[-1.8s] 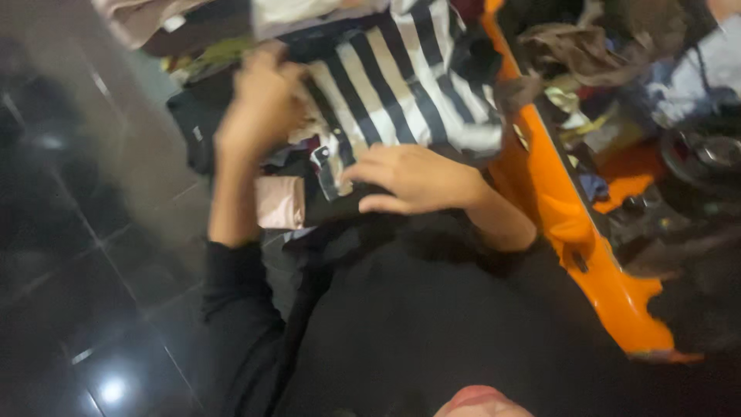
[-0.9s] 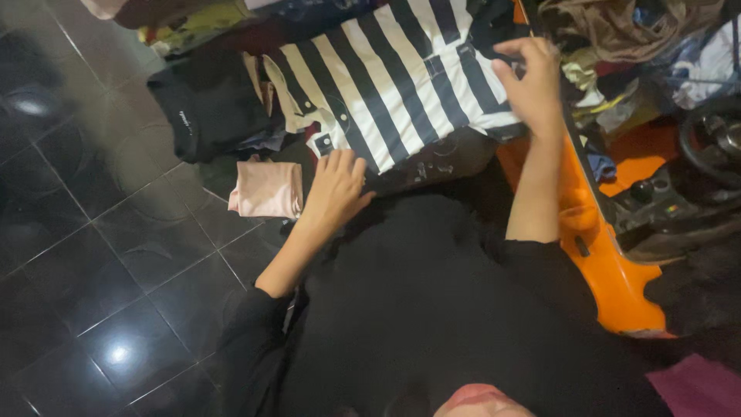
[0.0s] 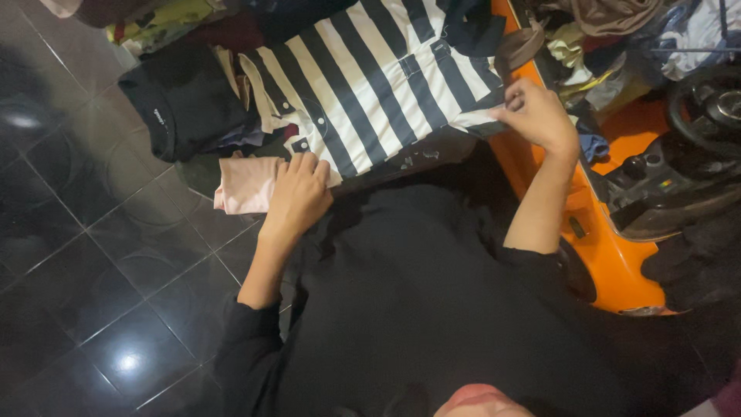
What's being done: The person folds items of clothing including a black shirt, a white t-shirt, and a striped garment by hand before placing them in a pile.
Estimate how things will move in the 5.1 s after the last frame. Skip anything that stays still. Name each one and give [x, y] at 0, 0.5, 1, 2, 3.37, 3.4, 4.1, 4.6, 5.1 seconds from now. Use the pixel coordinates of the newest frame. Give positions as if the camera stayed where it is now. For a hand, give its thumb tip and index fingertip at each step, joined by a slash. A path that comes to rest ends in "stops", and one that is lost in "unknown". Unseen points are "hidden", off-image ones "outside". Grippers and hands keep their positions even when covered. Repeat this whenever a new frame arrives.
black and white striped garment: [370, 90] [362, 84] [366, 70] [383, 55] [381, 68] [380, 67] [375, 72] [386, 79] [387, 77]
left hand: [322, 185]/[323, 175] [302, 168]/[301, 148] [372, 173]/[353, 120] outside outside outside outside [278, 109]/[280, 96] [350, 115]/[322, 64]
right hand: [494, 116]/[512, 100] [493, 35]/[496, 19] [410, 73]/[426, 19] outside outside outside outside [466, 8]/[463, 2] [411, 50]/outside

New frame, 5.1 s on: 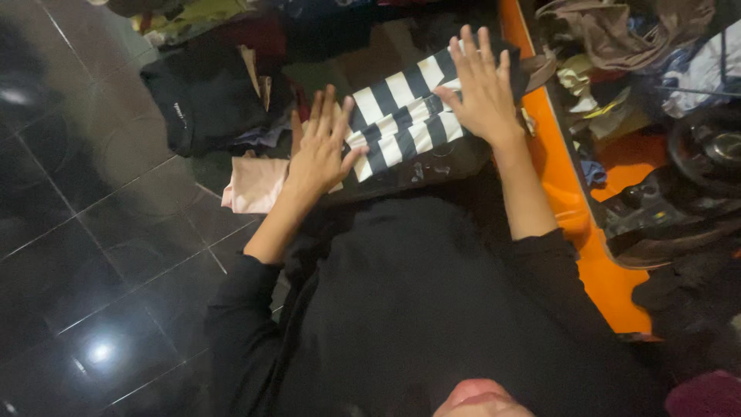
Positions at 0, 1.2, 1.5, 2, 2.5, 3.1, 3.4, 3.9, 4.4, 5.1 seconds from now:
black and white striped garment: [408, 114] [414, 102] [421, 102] [442, 96] [428, 107] [421, 107] [409, 122] [410, 125] [416, 115] [393, 114]
left hand: [369, 147]/[346, 95] [300, 164]/[324, 139] [314, 155]/[322, 134] [414, 90]/[397, 84] [387, 106]/[391, 98] [354, 154]/[363, 106] [327, 155]/[346, 138] [385, 98]/[376, 92] [391, 86]/[383, 74] [424, 140]/[383, 70]
right hand: [433, 90]/[455, 36] [344, 207]/[344, 188] [346, 198]/[348, 187] [463, 140]/[459, 126] [426, 148]/[429, 130] [378, 191]/[400, 164] [372, 205]/[378, 188] [430, 136]/[438, 120] [438, 130]/[463, 88] [387, 116]/[389, 64]

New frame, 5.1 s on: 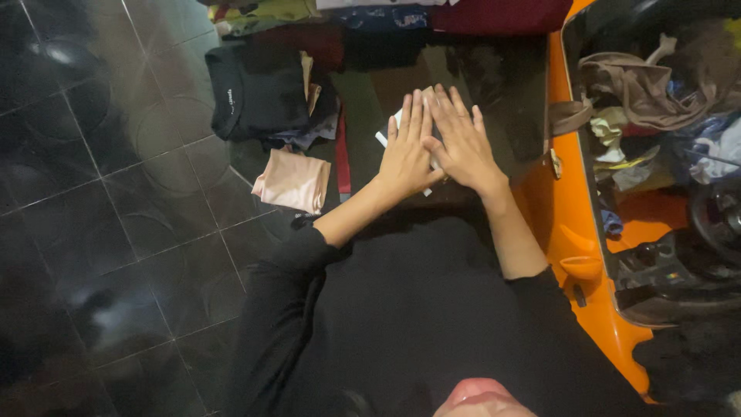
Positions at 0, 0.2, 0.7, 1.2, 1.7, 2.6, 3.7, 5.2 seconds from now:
black and white striped garment: [426, 139] [425, 138] [432, 157] [405, 117] [370, 134] [363, 126] [412, 28] [227, 98]
left hand: [450, 168]/[424, 99] [447, 171]/[421, 105] [424, 155]/[410, 125] [395, 127]/[392, 90] [343, 113]/[364, 105] [338, 122]/[353, 104] [248, 123]/[240, 96] [197, 92]/[191, 74]
right hand: [421, 139]/[431, 94] [426, 136]/[433, 98] [438, 147]/[452, 123] [437, 96]/[439, 85] [418, 95]/[415, 85] [415, 86]/[425, 75] [457, 16]/outside [278, 74]/[266, 50]

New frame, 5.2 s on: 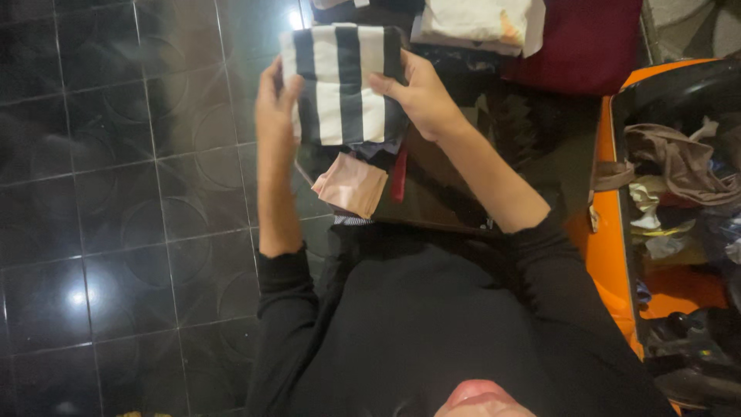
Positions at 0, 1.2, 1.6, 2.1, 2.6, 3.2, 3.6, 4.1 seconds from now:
black and white striped garment: [343, 85] [249, 77] [263, 83] [272, 78] [353, 78] [327, 133] stops
folded black shirt and blue clothes bundle: hidden [351, 63] [341, 82] [371, 12] outside [350, 74] [347, 69] [334, 71]
left hand: [296, 78]/[291, 63] [211, 82]/[227, 62] [220, 86]/[240, 69] [240, 87]/[258, 70] [326, 69]/[334, 69] [311, 51]/[330, 54] [316, 62]/[328, 57] [312, 39]/[293, 34]
right hand: [370, 80]/[366, 59] [368, 68]/[367, 44] [351, 113]/[333, 60] [387, 29]/outside outside [350, 120]/[331, 67] [337, 99]/[335, 48] [334, 114]/[320, 65]

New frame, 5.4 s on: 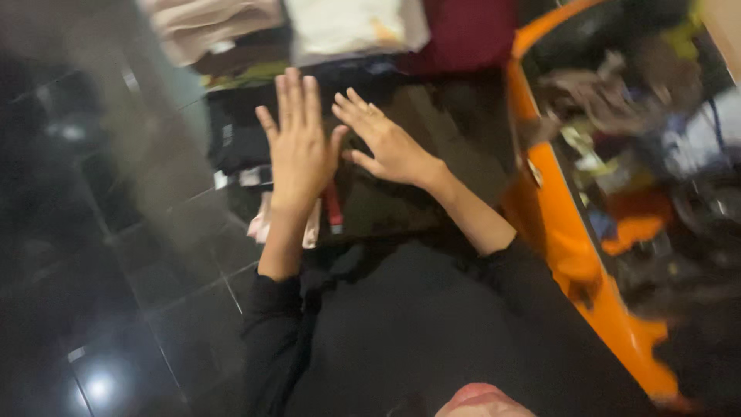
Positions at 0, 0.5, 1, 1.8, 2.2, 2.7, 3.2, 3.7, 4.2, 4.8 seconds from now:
small knotted white and black cloth: hidden hidden [594, 199] [638, 189] [596, 155] [432, 140] [433, 164] [413, 162] [401, 145] [405, 142]
left hand: [341, 130]/[306, 81] [539, 173]/[554, 141] [555, 196]/[553, 188] [557, 199]/[556, 190] [564, 159]/[569, 141] [427, 137]/[432, 138] [440, 170]/[433, 162] [420, 150]/[416, 153] [417, 151]/[405, 142] [413, 159]/[404, 146]
right hand: [350, 157]/[336, 110] [541, 180]/[557, 153] [586, 196]/[591, 188] [644, 196]/[650, 186] [637, 181]/[632, 159] [481, 153]/[486, 135] [473, 125]/[478, 127] [435, 143]/[440, 135] [421, 141]/[424, 132] [422, 126]/[431, 120]

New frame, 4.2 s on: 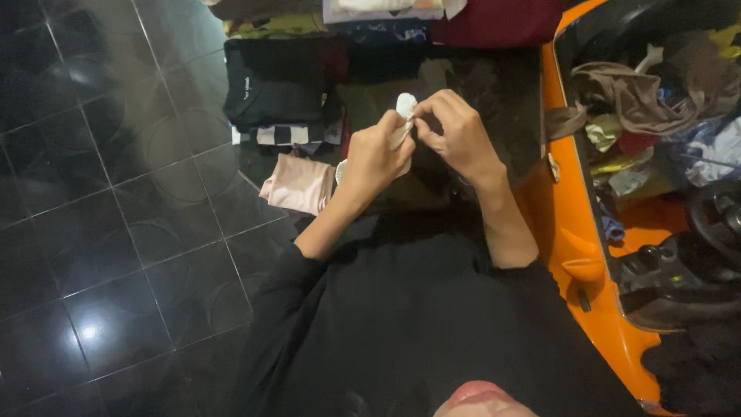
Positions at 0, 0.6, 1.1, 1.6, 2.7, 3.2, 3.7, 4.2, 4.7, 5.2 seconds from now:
small knotted white and black cloth: [397, 125] [402, 123] [402, 136] [397, 136] [396, 130] [408, 126] [390, 155] [400, 126] [414, 125] [412, 132]
left hand: [413, 133]/[402, 123] [408, 142]/[400, 126] [410, 129]/[403, 115] [402, 125]/[402, 124] [401, 118]/[395, 105] [413, 122]/[414, 112] [399, 133]/[400, 133] [414, 126]/[404, 103] [425, 139]/[426, 132] [425, 131]/[411, 114]
right hand: [418, 123]/[422, 113] [422, 108]/[432, 103] [419, 129]/[423, 123] [410, 129]/[414, 122] [410, 123]/[420, 111] [429, 111]/[443, 102] [410, 125]/[418, 125] [423, 118]/[431, 118] [446, 105]/[458, 103] [435, 114]/[444, 111]

